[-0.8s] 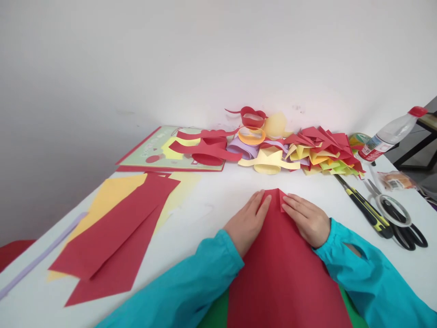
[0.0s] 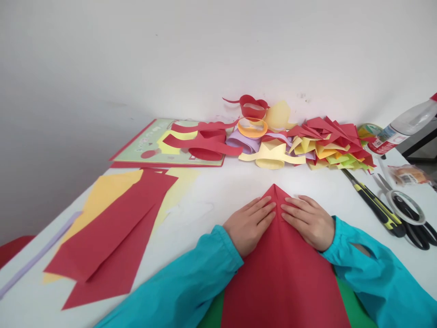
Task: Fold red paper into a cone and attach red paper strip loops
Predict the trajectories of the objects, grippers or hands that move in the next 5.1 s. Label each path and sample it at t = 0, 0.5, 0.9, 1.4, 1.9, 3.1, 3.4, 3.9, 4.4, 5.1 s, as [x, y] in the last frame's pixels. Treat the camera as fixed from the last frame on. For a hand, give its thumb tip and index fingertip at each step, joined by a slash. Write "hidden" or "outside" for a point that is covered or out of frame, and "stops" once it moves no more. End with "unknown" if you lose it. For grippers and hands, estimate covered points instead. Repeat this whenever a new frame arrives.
left hand: [268, 222]/[277, 213] [267, 228]/[278, 215] [265, 231]/[279, 217] [264, 233]/[278, 220] [267, 235]/[280, 219] [268, 232]/[279, 220] [268, 230]/[279, 217] [269, 232]/[280, 220] stops
right hand: [292, 221]/[281, 217] [290, 225]/[279, 219] [291, 228]/[278, 221] [290, 230]/[278, 221] [289, 232]/[280, 221] [288, 231]/[279, 221] [287, 232]/[278, 222] [288, 232]/[278, 221] [277, 223]/[276, 192] [286, 239]/[287, 202]

